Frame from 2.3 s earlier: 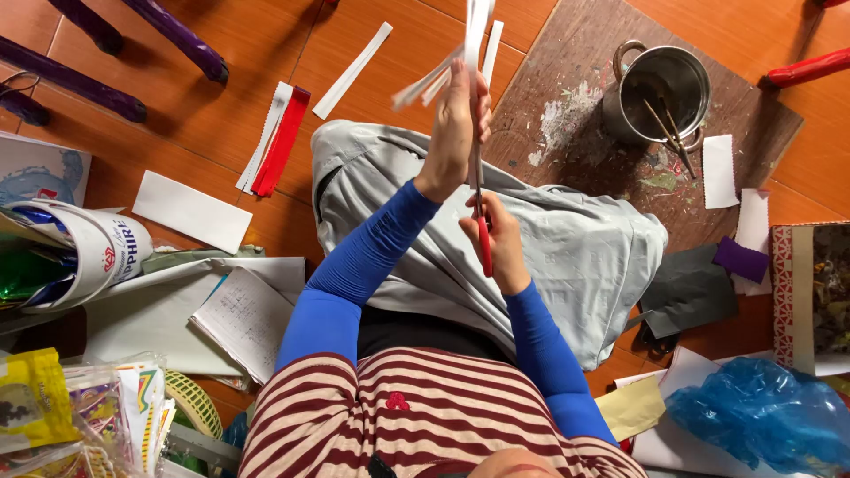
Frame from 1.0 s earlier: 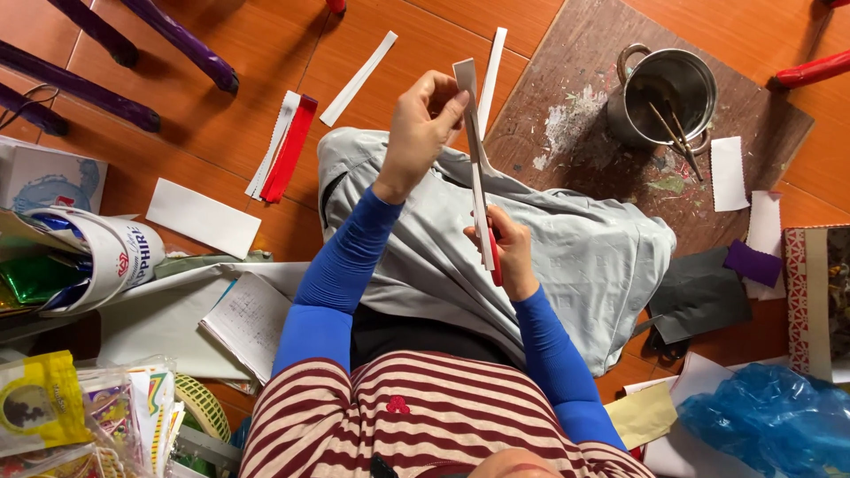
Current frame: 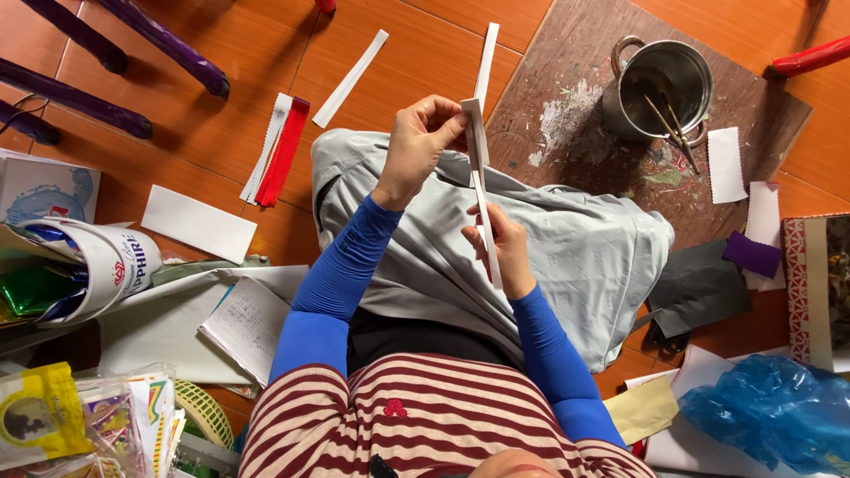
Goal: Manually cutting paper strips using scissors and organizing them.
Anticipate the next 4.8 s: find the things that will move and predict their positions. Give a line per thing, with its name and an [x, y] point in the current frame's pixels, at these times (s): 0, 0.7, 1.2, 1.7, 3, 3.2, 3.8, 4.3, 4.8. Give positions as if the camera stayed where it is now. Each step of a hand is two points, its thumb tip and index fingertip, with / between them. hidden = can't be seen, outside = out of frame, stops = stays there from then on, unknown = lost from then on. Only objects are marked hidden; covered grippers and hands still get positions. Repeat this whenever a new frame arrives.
red-handled scissors: [483, 206] [495, 199] [606, 186] [618, 145] [534, 153] [530, 153] [516, 167] [511, 228] [540, 219]
white paper strip: [481, 179] [491, 202] [472, 135] [537, 142] [352, 83] stops
white paper strip: [486, 69] [486, 69] [486, 69] [486, 69] [492, 27] [488, 33] [477, 92] [482, 128] [494, 179]
left hand: [465, 115]/[467, 118] [483, 138]/[485, 142] [499, 114]/[504, 115] [487, 138]/[494, 137] [508, 21]/[485, 7] [496, 26]/[481, 18] [492, 65]/[484, 53] [484, 143]/[500, 112] [495, 188]/[482, 202]
right hand: [460, 227]/[470, 213] [473, 212]/[487, 198] [575, 205]/[587, 188] [580, 149]/[596, 139] [515, 162]/[529, 153] [512, 163]/[527, 153] [515, 184]/[499, 178] [534, 254]/[488, 234] [530, 247]/[516, 218]

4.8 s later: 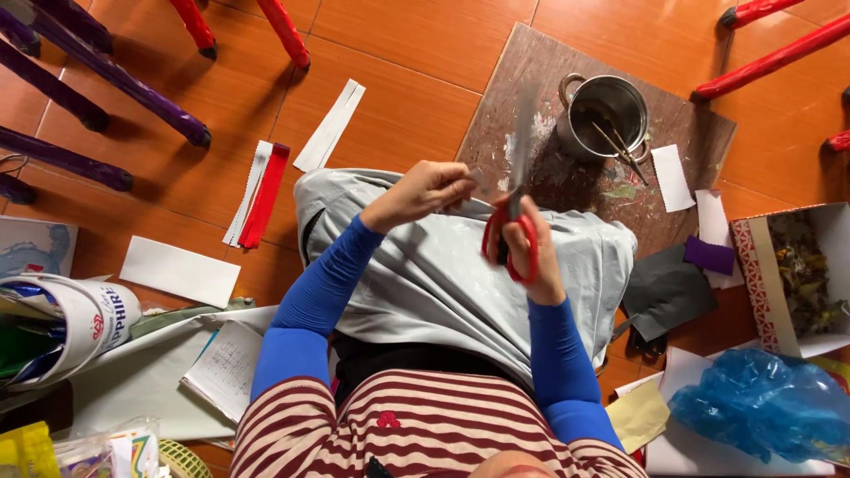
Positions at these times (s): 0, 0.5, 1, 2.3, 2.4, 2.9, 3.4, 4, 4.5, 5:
red-handled scissors: [515, 202] [600, 158] [453, 231] [450, 226] [452, 229] [457, 232] [460, 217] [473, 203] [463, 224] [454, 225]
white paper strip: [473, 183] [496, 181] [402, 99] [414, 122] [416, 142] [434, 170] [448, 192] [457, 179] [426, 114] [414, 110]
left hand: [473, 183]/[464, 199] [445, 221]/[445, 227] [407, 105]/[428, 110] [403, 109]/[427, 124] [393, 102]/[421, 116] [411, 111]/[436, 124] [441, 141]/[441, 150] [459, 182]/[460, 183] [428, 111]/[443, 125] [413, 103]/[433, 116]
right hand: [510, 225]/[496, 207] [553, 170]/[575, 153] [441, 260]/[443, 237] [433, 245]/[444, 227] [435, 248]/[447, 238] [436, 241]/[446, 232] [439, 233]/[449, 221] [456, 215]/[456, 207] [458, 241]/[447, 225] [442, 246]/[443, 227]

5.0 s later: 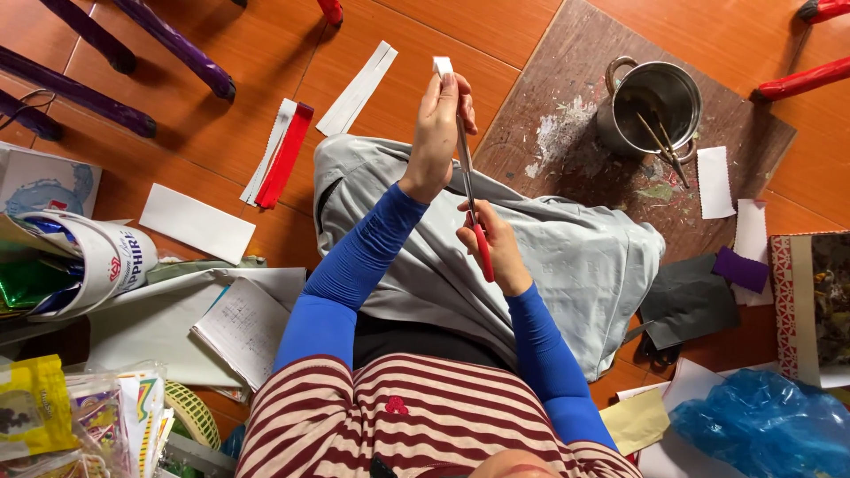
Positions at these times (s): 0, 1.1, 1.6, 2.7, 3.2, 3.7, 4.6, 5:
red-handled scissors: [473, 210] [474, 215] [480, 216] [498, 199] [555, 221] [574, 159] [568, 200] [623, 295]
white paper strip: [448, 82] [463, 97] [471, 142] [497, 188] [486, 116] [512, 173] [366, 57] [312, 93]
left hand: [447, 75]/[466, 91] [447, 79]/[467, 102] [448, 85]/[476, 116] [490, 139]/[491, 143] [447, 100]/[453, 97] [540, 175]/[532, 172] [372, 89]/[363, 80] [418, 261]/[418, 259]
right hand: [457, 230]/[461, 211] [453, 225]/[468, 215] [457, 227]/[470, 218] [472, 211]/[482, 203] [547, 222]/[554, 205] [556, 173]/[579, 157] [552, 218]/[575, 198] [595, 287]/[618, 287]

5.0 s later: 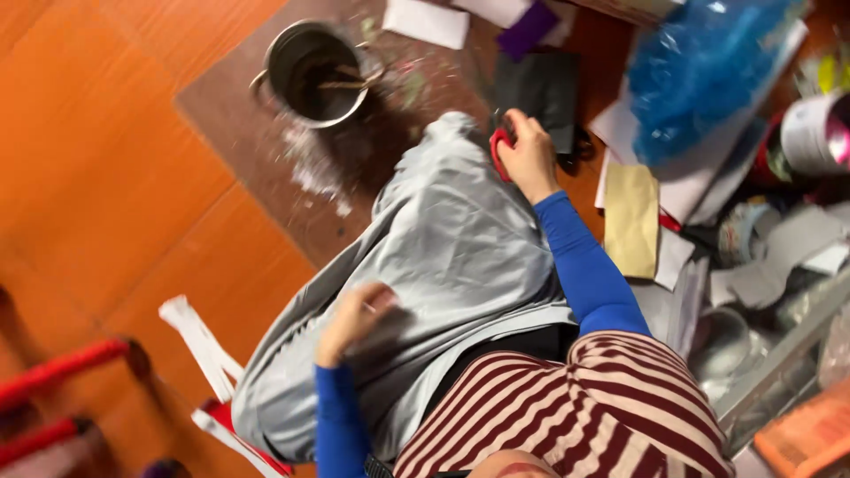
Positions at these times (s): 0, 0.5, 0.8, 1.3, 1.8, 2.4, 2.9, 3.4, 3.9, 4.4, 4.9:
red-handled scissors: [502, 133] [508, 167] [523, 156] stops
red tin of paper scraps: [773, 153] hidden hidden hidden [804, 185] outside outside outside outside stops
white tin with pink and gold cutouts: [817, 135] hidden hidden hidden outside outside outside outside outside outside outside
left hand: [390, 299]/[390, 295] [490, 357]/[502, 322] [524, 371]/[540, 349] [527, 371]/[538, 367] [560, 376]/[562, 356] [486, 279]/[490, 274] [514, 221]/[500, 224] [514, 218]/[501, 217] [511, 216]/[501, 216] stops
right hand: [497, 133]/[507, 112] [504, 172]/[505, 169] [496, 225]/[492, 227] [730, 190]/[743, 175] [772, 202]/[789, 199] [834, 209]/[836, 206] [518, 8]/[519, 8] outside [560, 31]/[546, 18] unknown

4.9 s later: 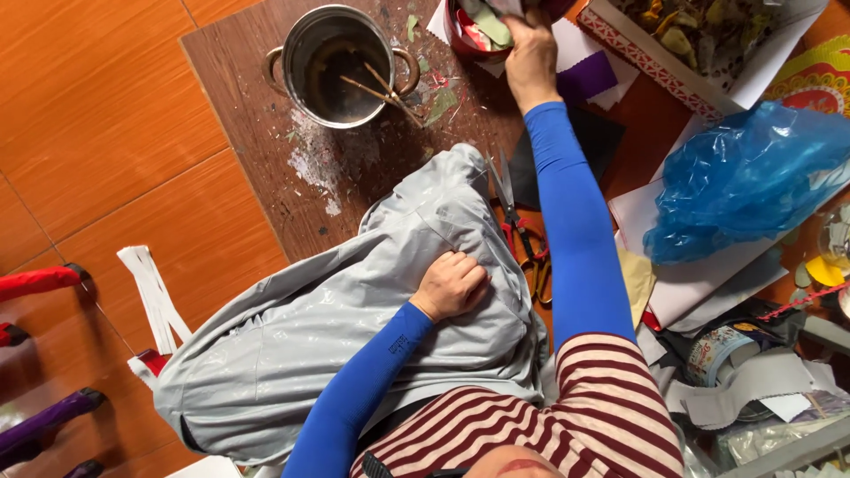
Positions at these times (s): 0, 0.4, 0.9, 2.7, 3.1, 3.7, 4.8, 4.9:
white tin with pink and gold cutouts: [521, 7] [559, 34] [577, 112] [643, 112] stops
stack of white paper sheets: [693, 272] [693, 272] [693, 272] [693, 272] [711, 219] [757, 223] hidden hidden
yellow paper piece: [635, 281] [635, 281] [635, 281] [635, 281] [635, 281] [635, 281] [635, 281] [594, 252]
left hand: [488, 281]/[477, 278] [485, 280]/[474, 278] [479, 278]/[470, 278] [453, 275]/[451, 275] [454, 269]/[451, 270] [455, 268]/[452, 270] [458, 270]/[454, 271] [458, 263]/[454, 264]
right hand: [520, 33]/[503, 13] [555, 36]/[541, 9] [506, 156]/[509, 157] unknown

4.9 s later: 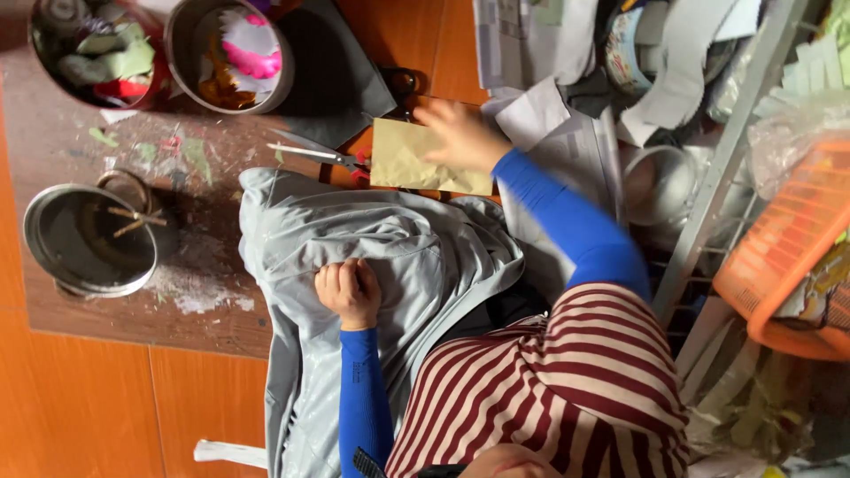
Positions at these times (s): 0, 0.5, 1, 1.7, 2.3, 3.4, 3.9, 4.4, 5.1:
yellow paper piece: [425, 158] [427, 109] [508, 91] [666, 54] stops
folded printed paper with green scraps: [531, 42] [531, 42] [531, 42] [575, 17] [490, 13] stops
large white paper sheet: hidden hidden hidden hidden hidden outside outside [484, 217] [207, 342]
left hand: [359, 259]/[357, 263] [355, 251]/[355, 255] [355, 250]/[354, 254] [363, 247]/[361, 251] [364, 242]/[362, 247] [448, 285]/[450, 273] [276, 376]/[276, 365] [247, 357]/[245, 345] [248, 417]/[225, 400]
right hand: [426, 155]/[419, 110] [441, 106]/[451, 104] unknown

